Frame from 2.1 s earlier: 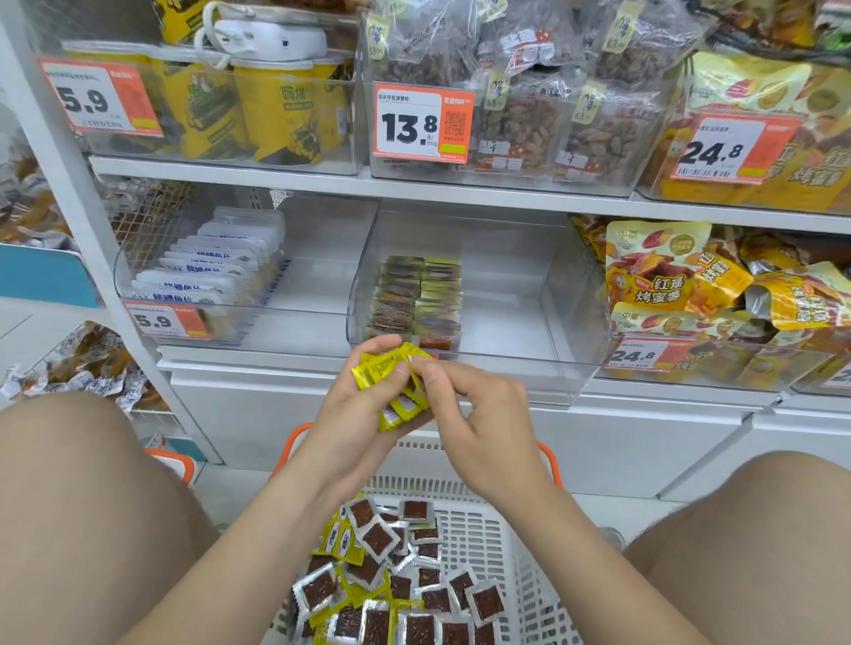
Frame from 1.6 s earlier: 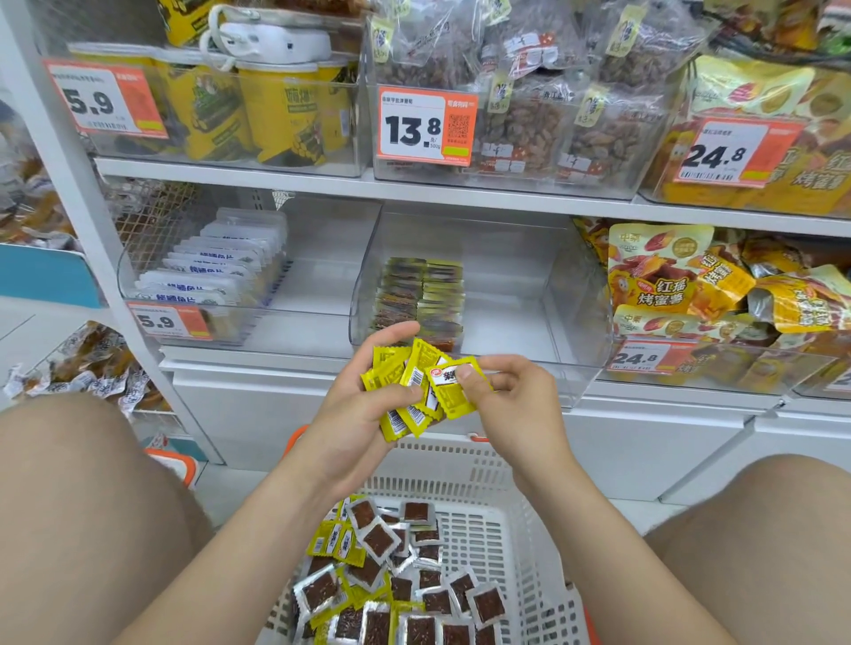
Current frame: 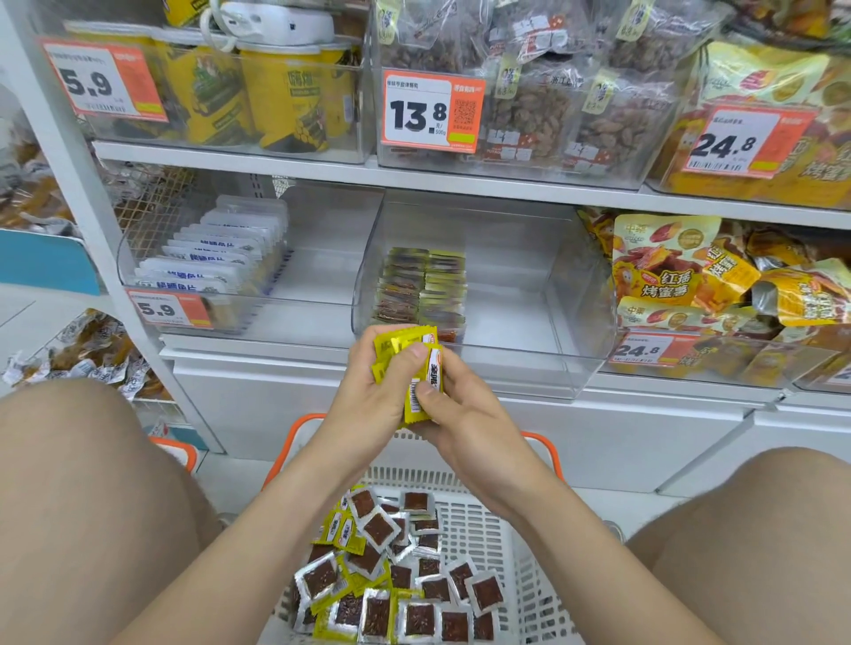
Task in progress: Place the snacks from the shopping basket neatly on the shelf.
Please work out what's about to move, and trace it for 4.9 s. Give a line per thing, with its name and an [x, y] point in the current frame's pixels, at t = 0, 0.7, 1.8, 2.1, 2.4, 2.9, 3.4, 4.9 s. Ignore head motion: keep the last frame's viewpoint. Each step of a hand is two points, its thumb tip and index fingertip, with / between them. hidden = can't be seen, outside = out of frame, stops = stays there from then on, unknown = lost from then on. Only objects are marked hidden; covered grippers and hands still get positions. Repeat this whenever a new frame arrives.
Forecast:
stack of yellow snack packets: [410, 368] [421, 402] [472, 300] [458, 320] [449, 345] [451, 349] [445, 354] [445, 354]
left hand: [422, 345]/[421, 337] [442, 382]/[459, 375] [395, 305]/[402, 317] [397, 371]/[404, 339] [406, 364]/[399, 347] [421, 364]/[423, 340] [409, 518]/[395, 518] [439, 619]/[444, 595]
right hand: [416, 387]/[406, 351] [386, 463]/[422, 346] [473, 317]/[480, 286] [463, 333]/[468, 307] [460, 363]/[465, 345] [455, 334]/[472, 344] [432, 452]/[433, 464] [486, 634]/[458, 574]

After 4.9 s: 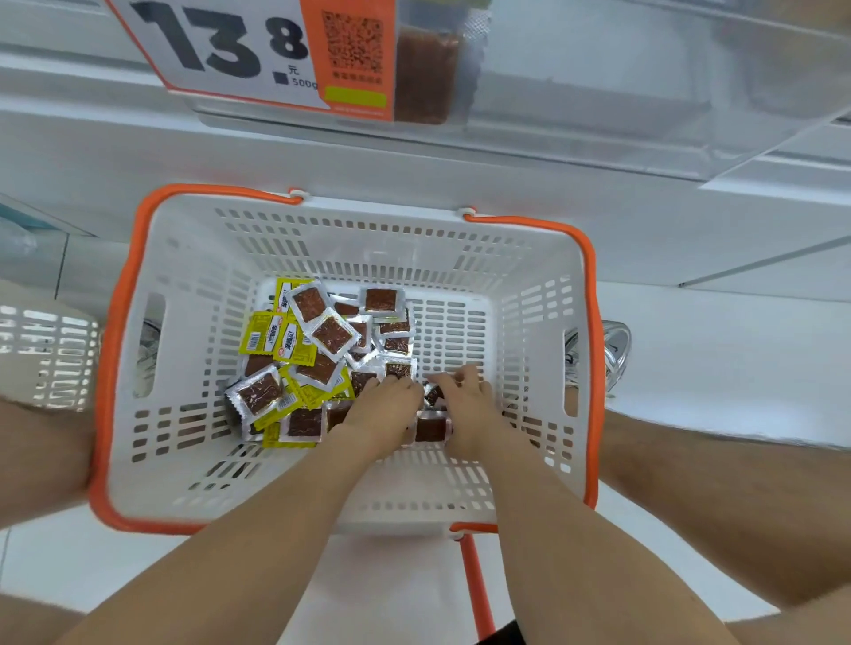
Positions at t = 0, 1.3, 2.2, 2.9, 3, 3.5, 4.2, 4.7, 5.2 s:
stack of yellow snack packets: [428, 410] [382, 303] [345, 218] [277, 272] [280, 272] [261, 281] [349, 253] [371, 263] [360, 273]
left hand: [407, 426]/[413, 402] [347, 287]/[347, 269] [136, 49]/[348, 177] [314, 340]/[362, 71] [307, 339]/[350, 81] [259, 272]/[292, 114] [212, 176]/[327, 82] [289, 312]/[385, 145] [300, 301]/[299, 180]
right hand: [458, 437]/[431, 380] [424, 292]/[411, 256] [338, 295]/[313, 97] [382, 252]/[377, 47] [412, 231]/[380, 154] unknown

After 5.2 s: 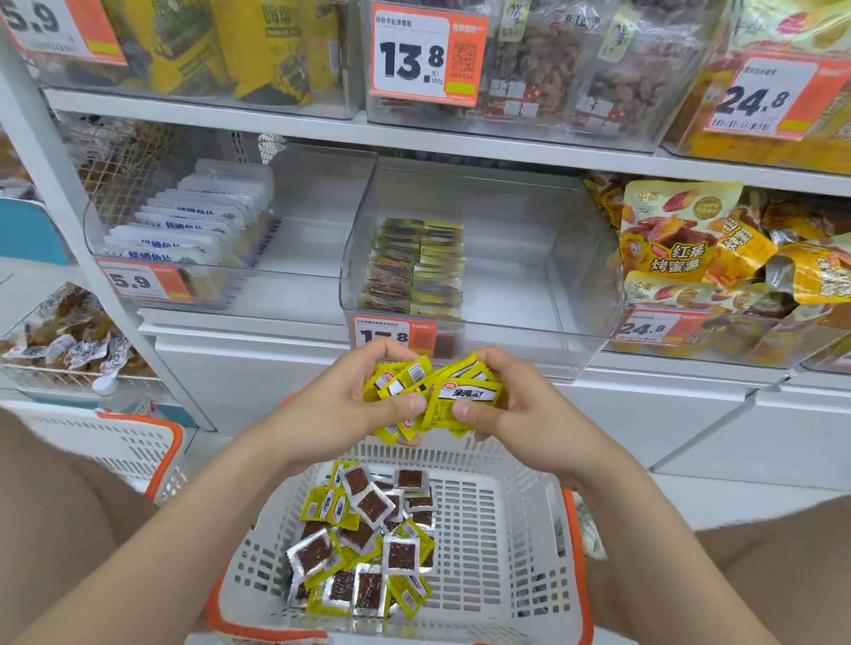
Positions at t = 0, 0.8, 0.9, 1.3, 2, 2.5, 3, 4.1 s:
stack of yellow snack packets: [429, 396] [437, 378] [427, 385] [428, 390] [423, 362] [442, 360] [430, 405] [516, 236]
left hand: [416, 399]/[417, 372] [384, 363]/[402, 341] [393, 363]/[399, 343] [410, 370]/[414, 348] [433, 374]/[427, 343] [430, 398]/[441, 335] [440, 386]/[470, 377] [462, 244]/[468, 255]
right hand: [455, 403]/[455, 375] [463, 391]/[468, 361] [447, 400]/[450, 372] [436, 405]/[426, 375] [408, 379]/[414, 366] [434, 373]/[429, 339] [385, 467]/[428, 314] [500, 244]/[522, 225]

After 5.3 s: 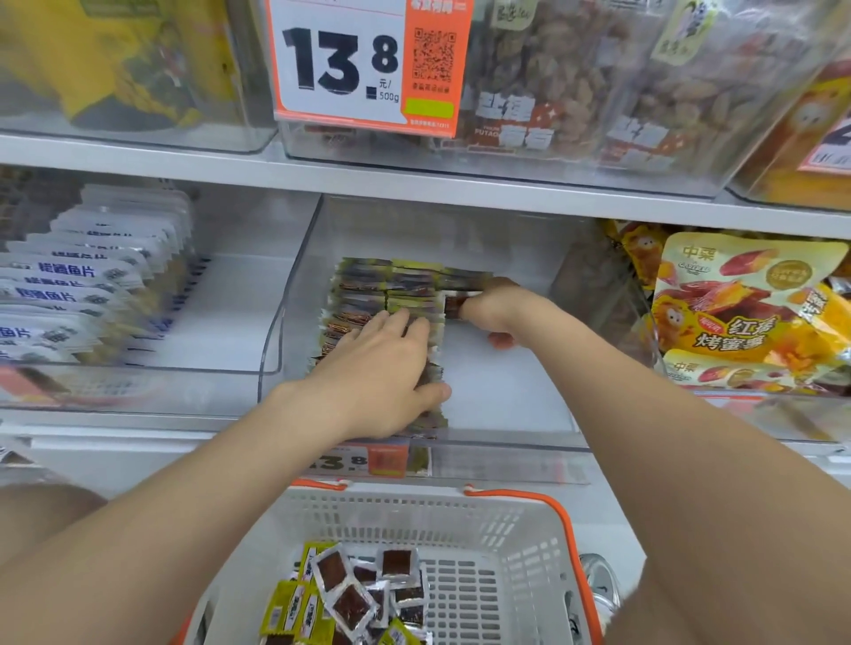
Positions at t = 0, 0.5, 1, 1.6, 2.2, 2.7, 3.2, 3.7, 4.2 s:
stack of yellow snack packets: hidden hidden hidden [385, 582] [401, 587] [406, 579] [420, 600] [410, 535] [425, 521]
left hand: [451, 384]/[426, 322] [417, 392]/[414, 395] outside/[320, 633] [349, 631]/[376, 568] [375, 615]/[358, 617] [368, 566]/[387, 547] [360, 608]/[394, 608] [382, 570]/[368, 479] [381, 532]/[392, 501]
right hand: [466, 307]/[469, 310] [480, 323]/[476, 318] [435, 617]/[432, 612] [420, 622]/[388, 556] [439, 591]/[430, 563] [417, 562]/[425, 558] [434, 560]/[433, 572] [442, 506]/[444, 515] [444, 498]/[463, 474]

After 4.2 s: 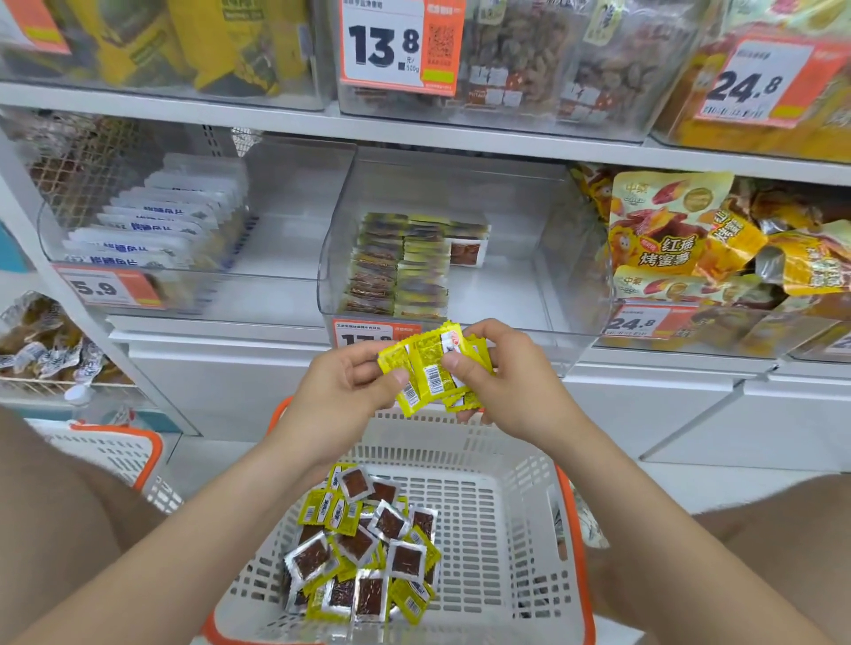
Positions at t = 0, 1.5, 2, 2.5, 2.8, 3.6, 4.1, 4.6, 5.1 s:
stack of yellow snack packets: [433, 370] [414, 369] [412, 396] [401, 363] [393, 372] [427, 296] [467, 306] [445, 324] [438, 330]
left hand: [403, 374]/[411, 354] [378, 364]/[392, 335] [411, 380]/[423, 361] [410, 378]/[400, 324] [383, 355]/[374, 329] [421, 275]/[457, 299] [399, 317]/[414, 310] [407, 322]/[411, 304] [409, 314]/[411, 290]
right hand: [447, 354]/[461, 343] [477, 348]/[481, 327] [433, 396]/[422, 355] [403, 370]/[399, 337] [400, 382]/[402, 321] [439, 303]/[427, 264] [463, 304]/[462, 303] [438, 333]/[455, 317] [423, 327]/[458, 310]

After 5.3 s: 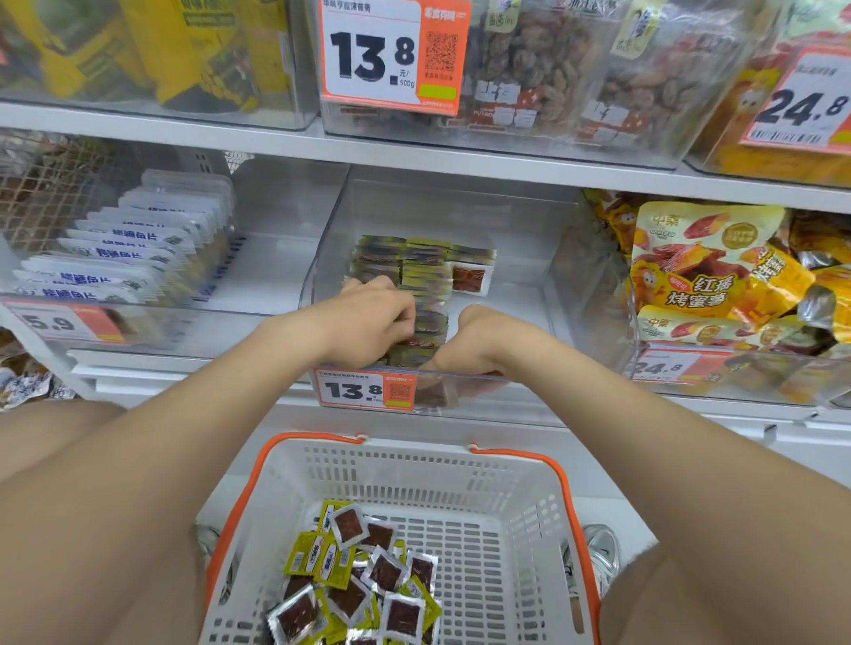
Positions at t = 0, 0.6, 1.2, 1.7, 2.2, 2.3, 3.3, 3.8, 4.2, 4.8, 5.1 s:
stack of yellow snack packets: [432, 376] [436, 382] [486, 391] [478, 372] [472, 284] [470, 284] [465, 286] [465, 286] hidden hidden hidden
few yellow and silver snack packets: hidden hidden hidden hidden hidden hidden [417, 570] [417, 570] [415, 574] [429, 562] [446, 553]
few yellow snack packets: hidden hidden hidden hidden hidden hidden [325, 540] [325, 540] [329, 556] [327, 565] [337, 563]
left hand: [416, 334]/[404, 337] [428, 369]/[412, 342] [408, 362]/[407, 362] [438, 371]/[439, 369] [474, 325]/[436, 267] [476, 312]/[436, 255] [369, 526]/[352, 534] [325, 550]/[344, 509] [351, 552]/[386, 528] [347, 583]/[338, 571] [360, 573]/[333, 546]
right hand: [416, 379]/[452, 361] [437, 380]/[454, 352] [508, 368]/[492, 347] [501, 373]/[489, 369] [485, 283]/[507, 262] [478, 282]/[503, 262] [443, 515]/[438, 530] [425, 578]/[429, 586] [396, 635]/[410, 565] [409, 559]/[431, 578] [459, 546]/[457, 563]

